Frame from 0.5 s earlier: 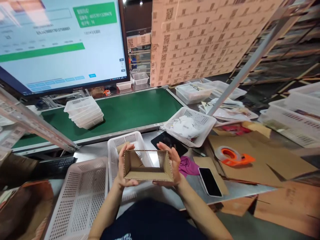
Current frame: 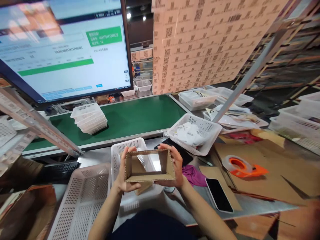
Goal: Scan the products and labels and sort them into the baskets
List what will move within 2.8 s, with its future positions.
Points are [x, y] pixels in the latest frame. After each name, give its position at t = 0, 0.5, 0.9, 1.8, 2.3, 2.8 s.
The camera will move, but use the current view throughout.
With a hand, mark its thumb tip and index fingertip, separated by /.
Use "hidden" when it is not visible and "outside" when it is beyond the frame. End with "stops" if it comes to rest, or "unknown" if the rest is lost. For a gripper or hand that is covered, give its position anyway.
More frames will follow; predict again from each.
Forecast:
brown cardboard carton: [150, 167] [140, 109] [147, 109] [144, 120] [141, 164] hidden
left hand: [138, 183]/[126, 144] [133, 130]/[104, 93] [137, 128]/[120, 93] [135, 135]/[120, 107] [134, 157]/[128, 146] unknown

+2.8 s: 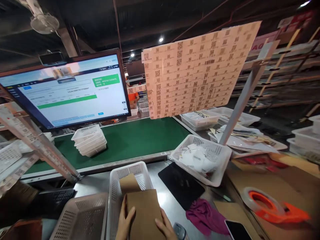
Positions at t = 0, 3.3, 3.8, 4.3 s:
brown cardboard carton: hidden [109, 191] [112, 188] [115, 184]
small white product box: hidden [127, 139] [129, 138] [121, 145]

